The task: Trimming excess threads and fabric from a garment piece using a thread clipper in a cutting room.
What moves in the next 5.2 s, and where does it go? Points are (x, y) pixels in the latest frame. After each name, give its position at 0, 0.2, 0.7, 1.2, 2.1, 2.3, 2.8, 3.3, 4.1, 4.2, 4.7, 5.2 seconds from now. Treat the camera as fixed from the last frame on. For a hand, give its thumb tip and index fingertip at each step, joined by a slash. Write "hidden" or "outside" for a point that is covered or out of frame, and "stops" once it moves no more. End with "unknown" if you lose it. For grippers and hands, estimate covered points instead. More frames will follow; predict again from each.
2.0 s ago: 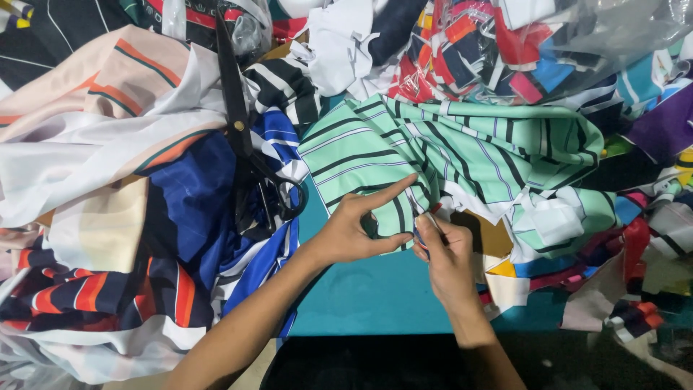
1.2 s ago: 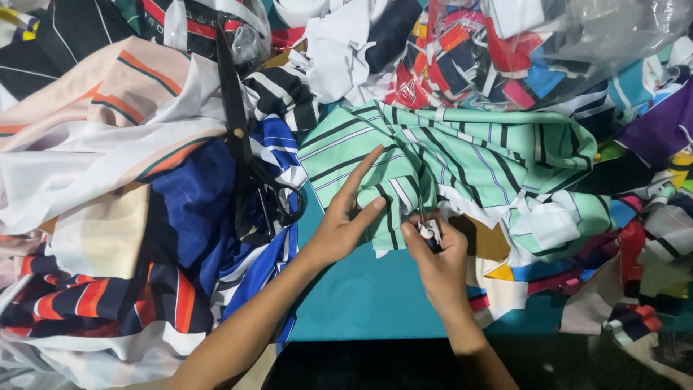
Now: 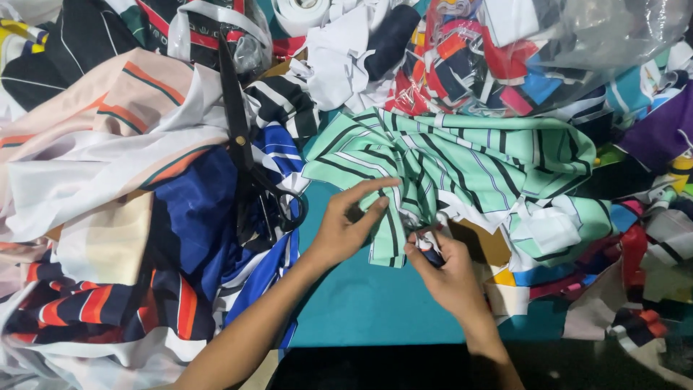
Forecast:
fabric-wrapped thread clipper: (427, 243) (433, 241) (414, 247) stops
left hand: (385, 200)/(400, 184) (388, 201)/(398, 199) (395, 216)/(396, 184) (399, 221)/(399, 183) (403, 224)/(401, 182) (403, 224)/(400, 182) (403, 228)/(401, 184) (403, 228)/(401, 183) (406, 232)/(403, 184) (408, 230)/(406, 180) (410, 236)/(410, 185) (412, 238)/(414, 186)
right hand: (408, 245)/(406, 250) (415, 244)/(413, 243) (416, 236)/(399, 254) (416, 231)/(406, 255) (415, 228)/(406, 258) stops

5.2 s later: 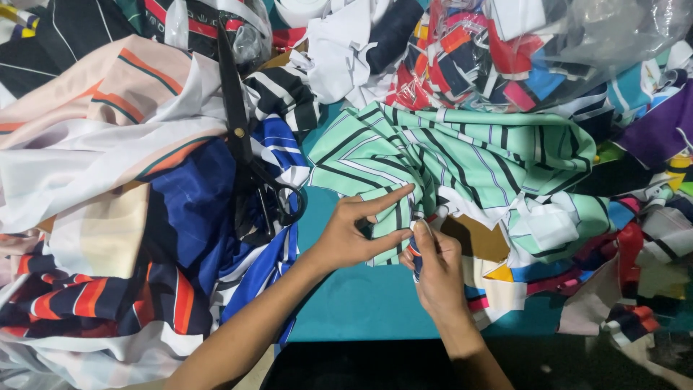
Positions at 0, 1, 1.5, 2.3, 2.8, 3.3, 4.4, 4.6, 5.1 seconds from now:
left hand: (413, 235)/(417, 182) (415, 237)/(417, 180) (396, 211)/(393, 168) (403, 221)/(400, 170) (403, 227)/(401, 178) (403, 225)/(399, 174) (404, 231)/(403, 179) stops

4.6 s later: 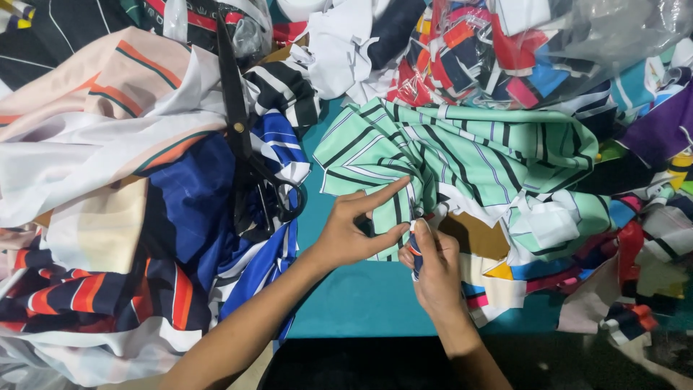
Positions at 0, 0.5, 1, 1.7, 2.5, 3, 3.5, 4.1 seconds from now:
left hand: (404, 228)/(405, 178) (406, 229)/(407, 178) (406, 232)/(409, 181) (405, 234)/(409, 185) (407, 237)/(411, 184) (389, 199)/(392, 166) (383, 197)/(380, 159) (386, 203)/(378, 156)
right hand: (420, 222)/(408, 251) (421, 220)/(409, 244) (421, 219)/(409, 247) (422, 220)/(409, 249) (422, 217)/(412, 250) (417, 219)/(401, 242) (392, 220)/(399, 248) (409, 234)/(399, 248)

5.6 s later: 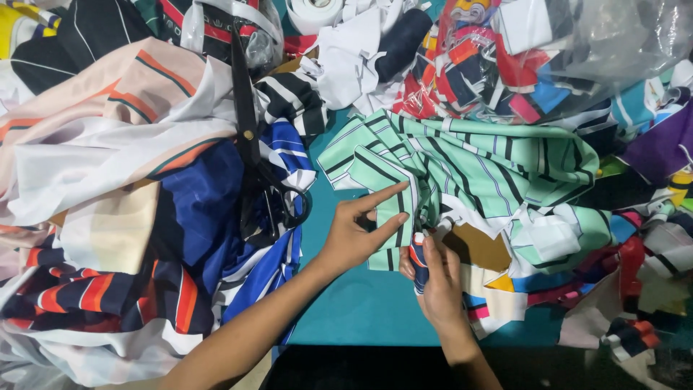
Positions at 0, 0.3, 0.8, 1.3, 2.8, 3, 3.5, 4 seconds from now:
left hand: (404, 216)/(404, 183) (406, 219)/(402, 176) (406, 221)/(400, 174) (410, 226)/(404, 181) (412, 233)/(411, 187) stops
right hand: (428, 241)/(413, 250) (425, 242)/(410, 255) (428, 241)/(416, 263) (427, 237)/(423, 236) (429, 232)/(412, 258) (431, 239)/(412, 254) (431, 238)/(417, 249) (431, 239)/(416, 255)

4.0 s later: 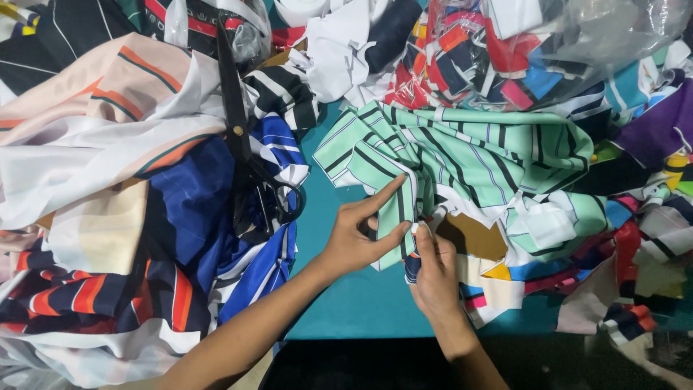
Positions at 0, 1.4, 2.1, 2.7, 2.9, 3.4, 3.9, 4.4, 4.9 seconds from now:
left hand: (405, 224)/(401, 176) (405, 226)/(402, 178) (407, 228)/(404, 180) (410, 228)/(408, 179) (408, 230)/(406, 182) (406, 231)/(406, 183) (404, 230)/(408, 184) (402, 217)/(401, 178) (388, 204)/(379, 172)
right hand: (425, 230)/(411, 246) (425, 228)/(409, 247) (423, 226)/(405, 248) (423, 224)/(408, 246) (426, 224)/(414, 243) (427, 227)/(411, 249) (423, 222)/(409, 241) (428, 227)/(417, 237) (406, 233)/(393, 250)

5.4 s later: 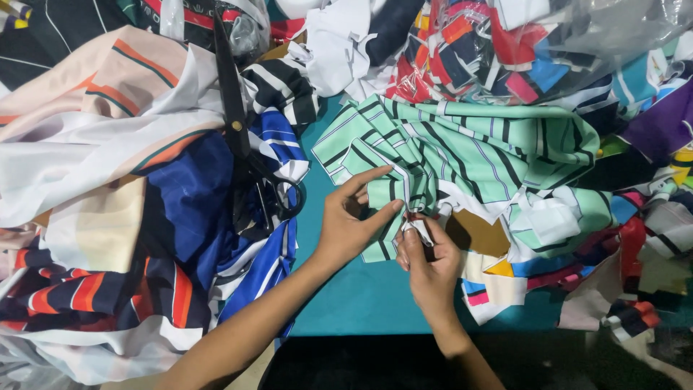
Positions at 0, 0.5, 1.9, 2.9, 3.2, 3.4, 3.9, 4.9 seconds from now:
mint green striped garment: (455, 151) (452, 150) (453, 155) (456, 160) (455, 172) (454, 168) stops
fabric-wrapped thread clipper: (415, 229) (412, 247) (412, 250) (414, 258) stops
left hand: (391, 204)/(381, 168) (389, 230)/(369, 202) (384, 235)/(362, 211) (387, 246)/(347, 208) (386, 253)/(347, 215) (385, 251)/(349, 216) (387, 247)/(350, 211) (387, 251)/(337, 213)
right hand: (405, 232)/(401, 221) (403, 251)/(399, 243) (400, 254)/(395, 254) (401, 259)/(403, 266) (401, 269)/(403, 274) (402, 263)/(402, 269) (403, 259)/(402, 263) (401, 261)/(400, 259)

